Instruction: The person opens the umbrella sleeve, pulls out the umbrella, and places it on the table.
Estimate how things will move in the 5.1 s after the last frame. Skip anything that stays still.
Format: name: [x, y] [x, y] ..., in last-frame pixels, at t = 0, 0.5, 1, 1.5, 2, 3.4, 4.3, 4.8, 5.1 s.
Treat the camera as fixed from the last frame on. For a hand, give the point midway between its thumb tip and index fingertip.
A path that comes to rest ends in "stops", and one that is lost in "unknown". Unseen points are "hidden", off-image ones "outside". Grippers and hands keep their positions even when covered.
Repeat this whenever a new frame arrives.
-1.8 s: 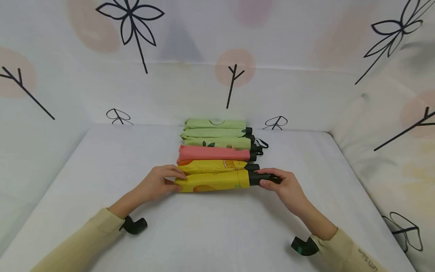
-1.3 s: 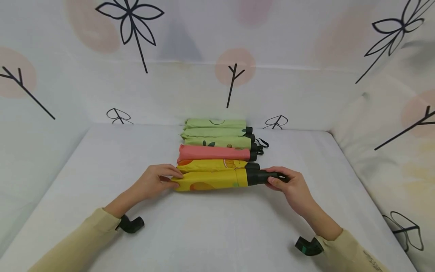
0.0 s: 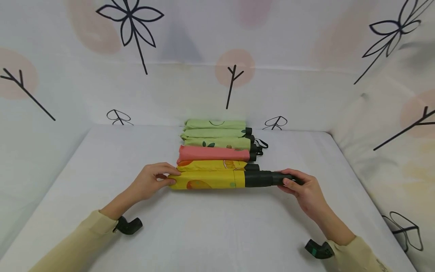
yellow umbrella sleeve with mango print: [207, 179] [207, 181] [206, 181] [205, 181] [204, 182] [204, 187] [206, 187] stops
black folded umbrella with yellow tip: [268, 179] [270, 179] [272, 179] [275, 179] [280, 180] [299, 182] [304, 187] [306, 189] [307, 189]
right hand: [288, 177] [293, 177] [300, 176] [311, 175] [319, 176] [345, 180] [349, 184] [350, 186] [347, 188]

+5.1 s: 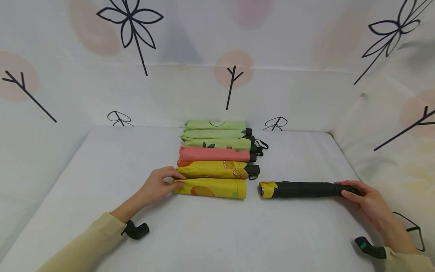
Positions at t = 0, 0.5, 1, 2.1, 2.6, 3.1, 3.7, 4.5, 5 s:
left hand: [190, 184] [189, 183] [185, 180] [190, 164] [197, 167] [197, 168] [196, 170] [193, 170] [191, 171]
right hand: [348, 188] [345, 190] [349, 184] [301, 162] [278, 161] [262, 165] [257, 169] stops

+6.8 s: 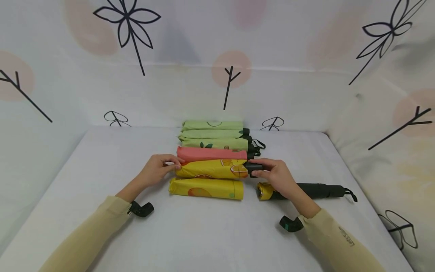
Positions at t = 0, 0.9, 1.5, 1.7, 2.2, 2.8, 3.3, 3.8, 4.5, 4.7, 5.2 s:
black folded umbrella with pink tip: [255, 168] [258, 163] [260, 164] [261, 164] [263, 163] [263, 162] [267, 162] [270, 163] [277, 164] [279, 164] [286, 163]
left hand: [186, 168] [183, 166] [183, 166] [183, 166] [184, 166] [181, 164] stops
right hand: [257, 168] [270, 163] [273, 163] [274, 163] [278, 162] [282, 161] [289, 161] [300, 161] [313, 162] [317, 162] [330, 161]

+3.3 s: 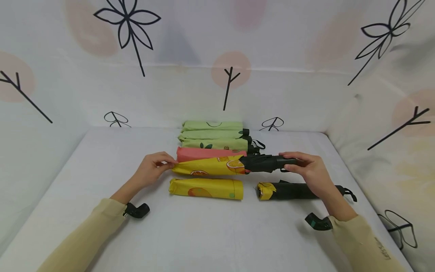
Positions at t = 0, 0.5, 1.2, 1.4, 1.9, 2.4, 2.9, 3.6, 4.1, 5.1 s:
black folded umbrella with pink tip: [267, 162] [270, 163] [277, 164] [278, 163] [287, 167] [297, 168] [301, 172] [302, 175] stops
right hand: [289, 161] [299, 161] [312, 162] [316, 162] [329, 161] [341, 161] [345, 164] [340, 169] [336, 172] [333, 175]

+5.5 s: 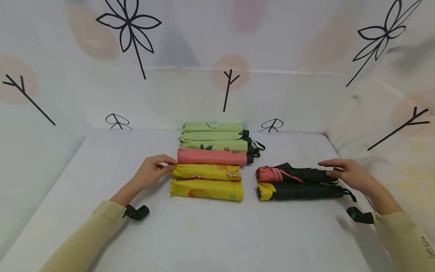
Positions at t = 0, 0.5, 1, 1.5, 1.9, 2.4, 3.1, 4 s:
left hand: [180, 166] [180, 156] [184, 145] [194, 152] [195, 156] stops
right hand: [329, 169] [315, 158] [287, 149] [264, 151] [255, 156] stops

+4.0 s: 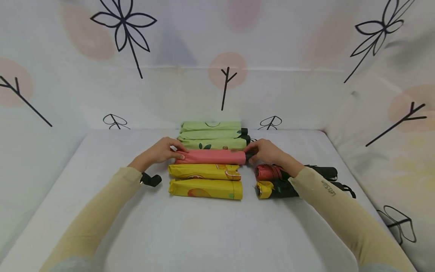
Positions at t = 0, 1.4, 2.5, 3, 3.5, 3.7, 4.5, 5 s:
black folded umbrella: [249, 156] [253, 150] [252, 148] [252, 147] [253, 146] [254, 146] [258, 145] [261, 146]
left hand: [192, 156] [189, 156] [186, 153] stops
right hand: [253, 157] [254, 152] [253, 148] [257, 145] [261, 143] [264, 142] [275, 140] [279, 142]

